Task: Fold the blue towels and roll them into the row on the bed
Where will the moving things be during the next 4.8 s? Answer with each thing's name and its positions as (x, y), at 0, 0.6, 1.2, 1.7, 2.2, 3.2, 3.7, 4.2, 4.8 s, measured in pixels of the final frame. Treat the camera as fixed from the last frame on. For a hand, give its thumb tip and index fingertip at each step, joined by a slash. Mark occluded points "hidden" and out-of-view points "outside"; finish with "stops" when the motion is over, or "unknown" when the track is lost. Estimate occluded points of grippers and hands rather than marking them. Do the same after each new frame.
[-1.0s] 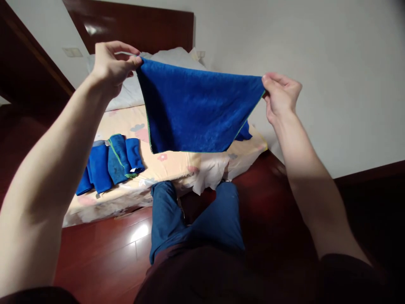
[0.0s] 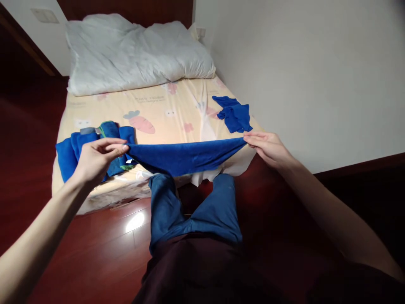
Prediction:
blue towel with green trim: (185, 157) (179, 121) (175, 139) (175, 142) (175, 147) (175, 151) (175, 150) (173, 143) (174, 139)
left hand: (129, 149)/(124, 142) (141, 99)/(131, 95) (155, 156)/(150, 158) (150, 158)/(146, 161) (153, 164)/(148, 162) (151, 135)/(148, 133) (153, 132)/(147, 134) (147, 130)/(144, 127) (164, 138)/(159, 133)
right hand: (241, 138)/(244, 135) (218, 101)/(223, 99) (198, 153)/(201, 153) (203, 155)/(204, 156) (200, 157)/(208, 159) (194, 130)/(196, 131) (194, 129)/(195, 128) (195, 125)/(196, 123) (184, 133)/(184, 127)

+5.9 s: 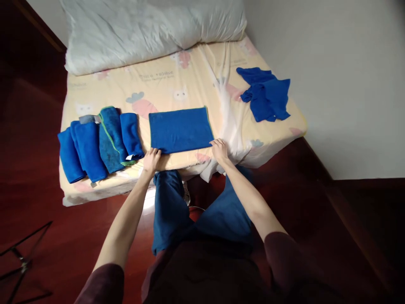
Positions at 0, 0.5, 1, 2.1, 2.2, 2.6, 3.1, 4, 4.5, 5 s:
blue towel with green trim: (180, 130) (181, 133) (182, 134) (181, 136) (181, 136) (181, 136) (181, 136) (182, 142) stops
left hand: (158, 156)/(162, 155) (154, 163)/(157, 154) (151, 157)/(153, 157) (150, 156)/(149, 156) (151, 156)/(149, 156) (152, 157)/(152, 158) (168, 159)/(171, 149) (152, 168)/(157, 159) (151, 165)/(154, 158) (150, 158)/(148, 158)
right hand: (213, 146)/(207, 144) (218, 148)/(210, 143) (215, 142)/(215, 144) (215, 141)/(216, 145) (215, 141)/(217, 145) (215, 142)/(217, 145) (207, 150)/(200, 143) (218, 152)/(211, 146) (218, 150)/(213, 146) (216, 143)/(218, 147)

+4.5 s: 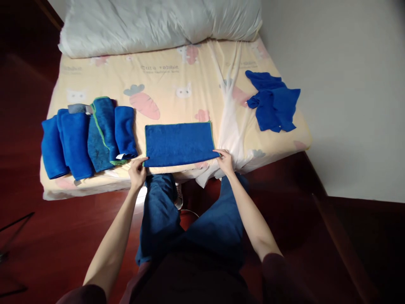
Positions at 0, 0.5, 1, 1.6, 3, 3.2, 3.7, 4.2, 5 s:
blue towel with green trim: (180, 144) (180, 144) (180, 145) (178, 143) (180, 151) stops
left hand: (144, 166)/(148, 159) (144, 159)/(141, 158) (145, 157)/(143, 159) (158, 164)/(158, 154) (147, 170)/(154, 162) (146, 171)/(152, 161) (147, 168)/(150, 160) (145, 161)/(143, 161) (145, 162)/(141, 163)
right hand: (217, 156)/(212, 151) (216, 150)/(218, 153) (214, 150)/(217, 148) (207, 156)/(203, 148) (217, 162)/(208, 155) (217, 162)/(208, 155) (217, 160)/(211, 154) (217, 151)/(218, 156) (215, 151)/(217, 151)

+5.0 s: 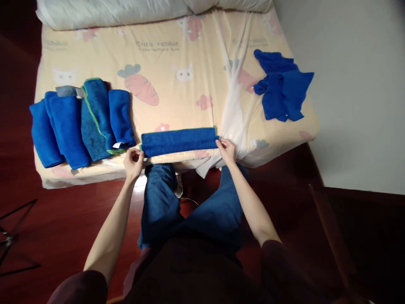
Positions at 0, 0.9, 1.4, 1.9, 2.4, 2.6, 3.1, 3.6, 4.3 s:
left hand: (144, 151)/(138, 152) (157, 156)/(157, 146) (155, 155)/(158, 141) (147, 163)/(157, 149) (145, 159)/(147, 149) (145, 154)/(146, 146) (143, 147)/(140, 141) (145, 149)/(143, 142) (164, 157)/(161, 143)
right hand: (216, 140)/(218, 140) (206, 146)/(201, 135) (207, 150)/(197, 140) (214, 154)/(202, 147) (216, 149)/(211, 142) (215, 147)/(212, 142) (215, 137)/(215, 139) (215, 139)/(216, 133) (198, 149)/(191, 140)

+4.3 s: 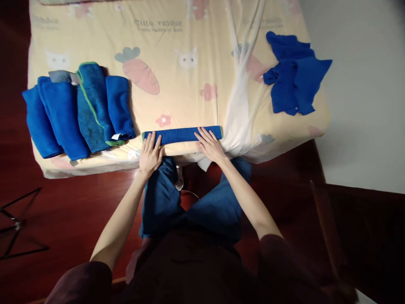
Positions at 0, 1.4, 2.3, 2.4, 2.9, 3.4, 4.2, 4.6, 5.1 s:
blue towel with green trim: (182, 135) (177, 139) (25, 129) (9, 137) outside outside (67, 112) (121, 129) (121, 129)
left hand: (164, 150)/(162, 136) (148, 137)/(147, 142) outside outside outside outside (116, 150)/(119, 148) (191, 143)/(191, 142) (196, 138)/(194, 140)
right hand: (200, 143)/(193, 133) (210, 141)/(206, 135) (137, 149)/(135, 144) (131, 151)/(130, 148) (126, 156)/(126, 154) (128, 157)/(126, 150) (223, 170)/(221, 167) (249, 186)/(246, 184) (258, 169)/(252, 166)

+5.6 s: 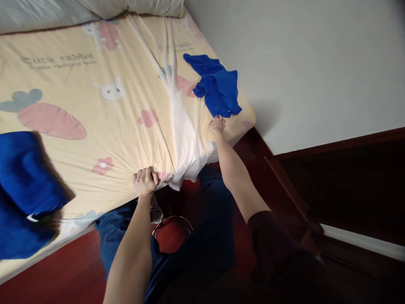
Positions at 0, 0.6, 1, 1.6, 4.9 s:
plain blue towel: (223, 94) (187, 135) (186, 202) (182, 221) outside
left hand: (152, 171)/(152, 174) (153, 171)/(152, 174) (153, 171)/(152, 172) outside unknown
right hand: (213, 121)/(214, 117) (160, 179)/(157, 179) (160, 276)/(156, 279) outside (206, 225)/(208, 227)

